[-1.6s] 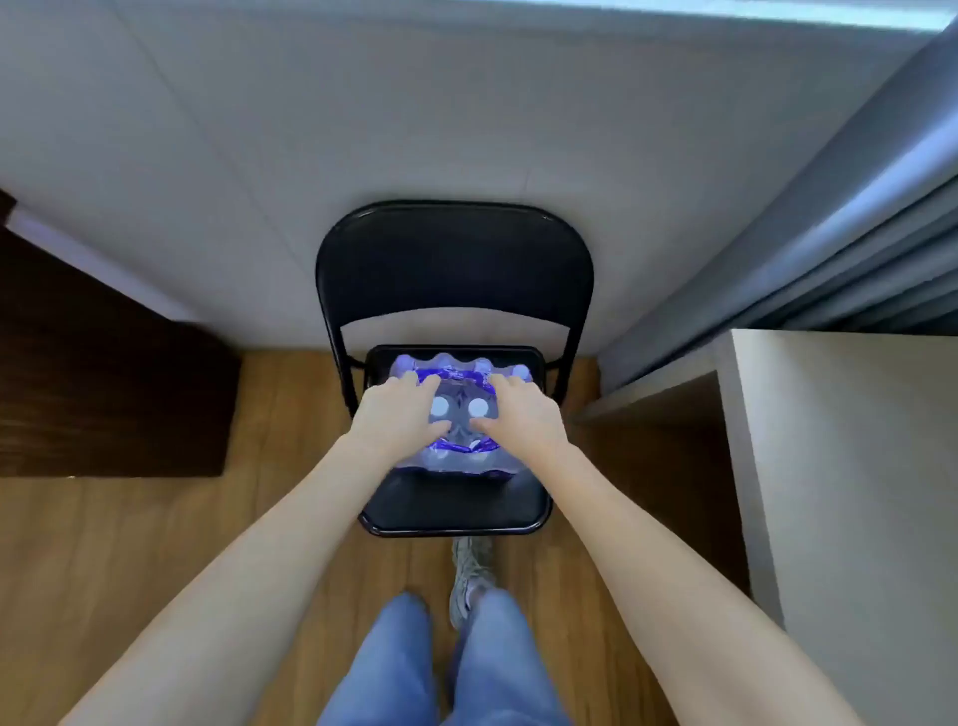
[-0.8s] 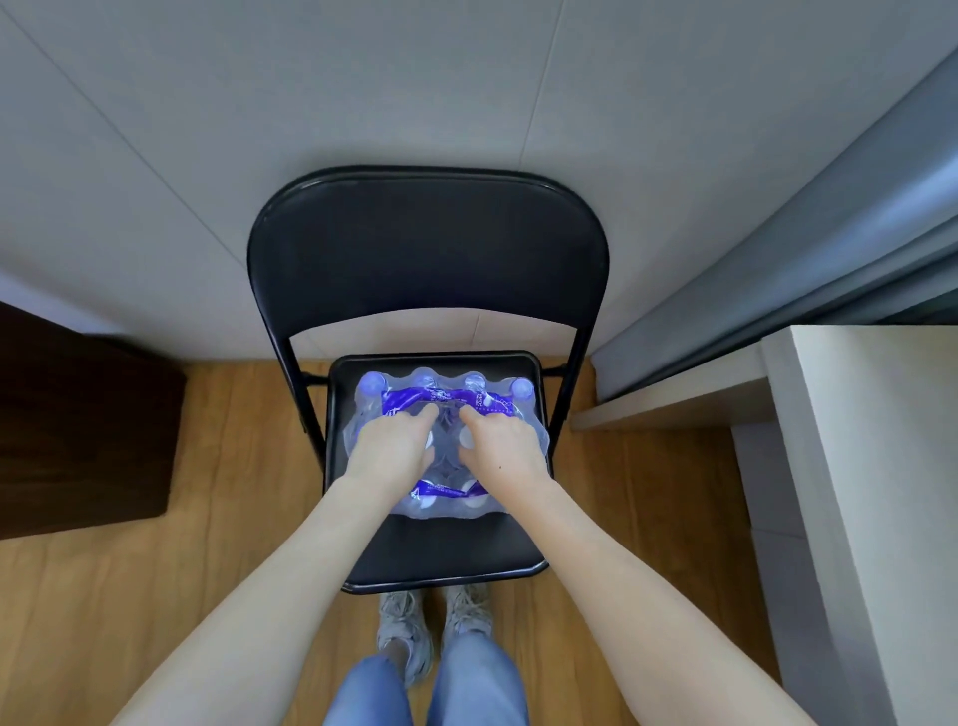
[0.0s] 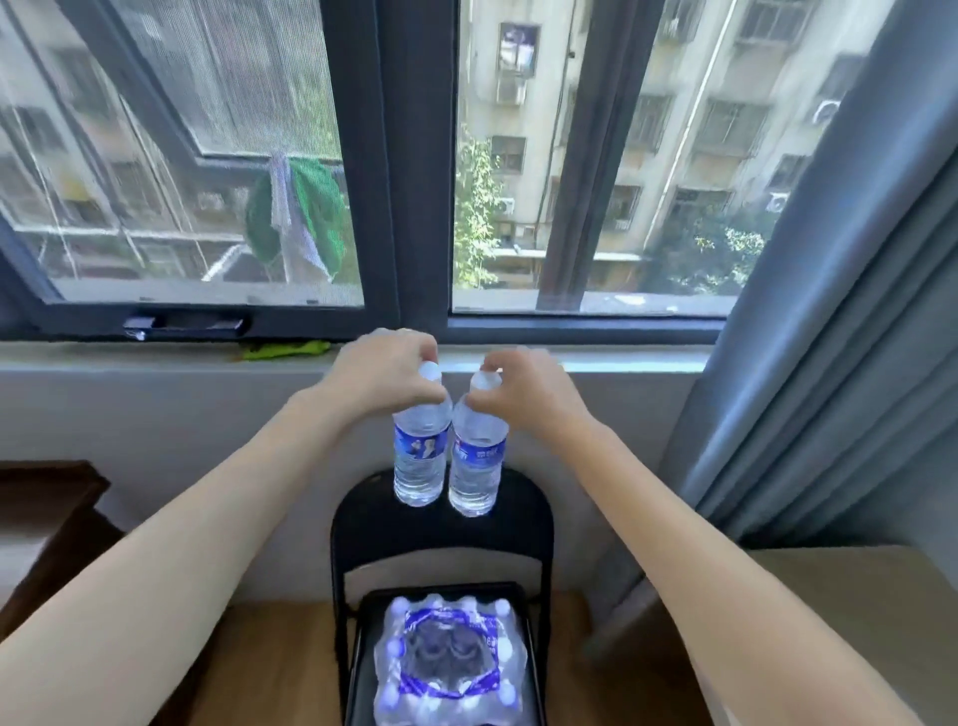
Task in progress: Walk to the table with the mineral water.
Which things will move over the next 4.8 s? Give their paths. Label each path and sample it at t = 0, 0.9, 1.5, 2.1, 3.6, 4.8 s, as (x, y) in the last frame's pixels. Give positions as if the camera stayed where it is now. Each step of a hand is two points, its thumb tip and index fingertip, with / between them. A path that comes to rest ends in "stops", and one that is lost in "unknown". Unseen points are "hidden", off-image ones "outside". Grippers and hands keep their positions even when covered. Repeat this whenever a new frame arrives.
clear water bottle with blue label: (422, 440) (4, 459) hidden hidden hidden outside
clear water bottle with blue label: (477, 449) (122, 406) hidden hidden hidden outside
left hand: (438, 392)/(433, 376) outside unknown
right hand: (470, 394)/(490, 394) (62, 297)/(123, 299) unknown

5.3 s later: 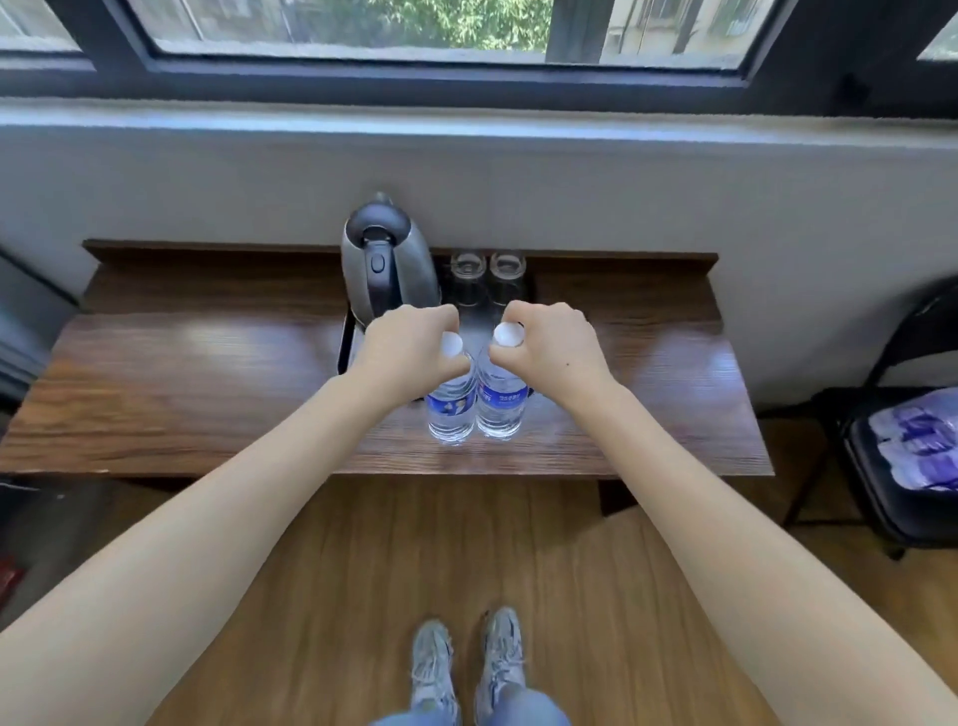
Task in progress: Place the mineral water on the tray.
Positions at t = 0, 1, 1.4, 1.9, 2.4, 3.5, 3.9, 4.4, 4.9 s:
clear water bottle with blue label: (452, 395) (452, 400) (456, 396) (460, 281) (463, 290) (462, 300) stops
clear water bottle with blue label: (503, 389) (500, 398) (508, 391) (511, 267) (506, 295) stops
left hand: (455, 352)/(449, 342) (474, 433)/(461, 371) (477, 423)/(459, 383) (479, 310)/(459, 281) (481, 313)/(464, 288) (477, 335)/(464, 307) (476, 335)/(465, 306) (483, 329)/(468, 306) (481, 336)/(474, 304)
right hand: (501, 342)/(512, 336) (486, 428)/(523, 369) (483, 417)/(510, 387) (491, 299)/(511, 272) (487, 319)/(508, 295) (485, 328)/(526, 291) (486, 325)/(517, 291) (490, 328)/(508, 304) (493, 332)/(506, 304)

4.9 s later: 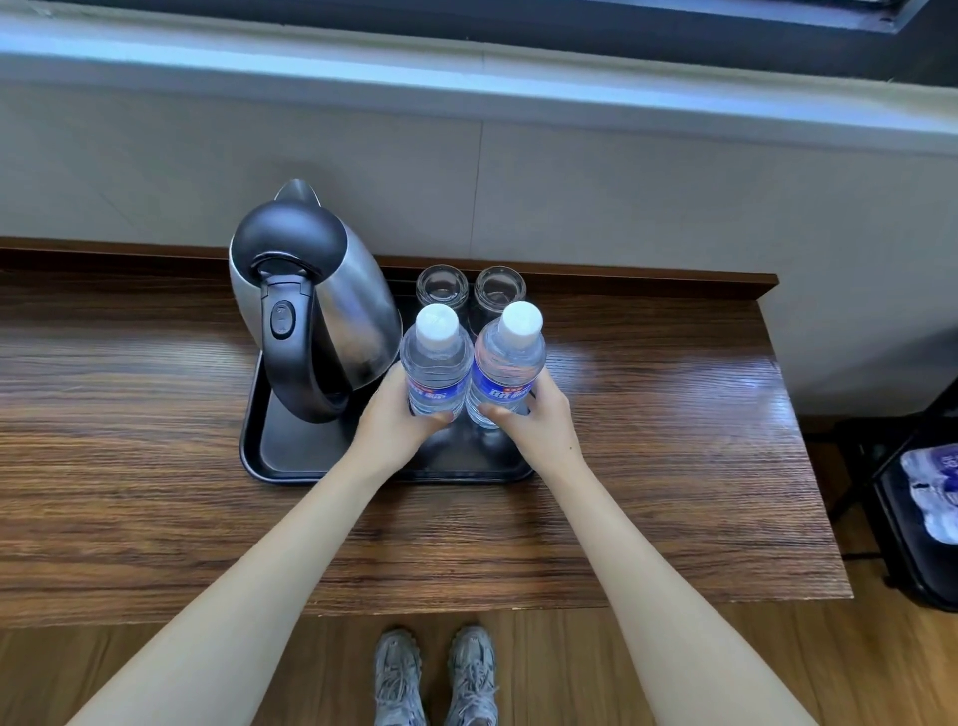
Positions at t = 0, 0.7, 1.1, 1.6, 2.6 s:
clear water bottle with blue label: (436, 364) (437, 367) (437, 365) (438, 394) (437, 434)
clear water bottle with blue label: (507, 362) (508, 362) (507, 363) (512, 394) (515, 431)
left hand: (458, 415)/(448, 362) (466, 415)/(451, 363) (464, 413)/(456, 365) (457, 440)/(451, 399) (484, 449)/(413, 335)
right hand: (478, 405)/(498, 363) (473, 403)/(498, 364) (475, 407)/(499, 365) (477, 437)/(500, 394) (485, 435)/(566, 342)

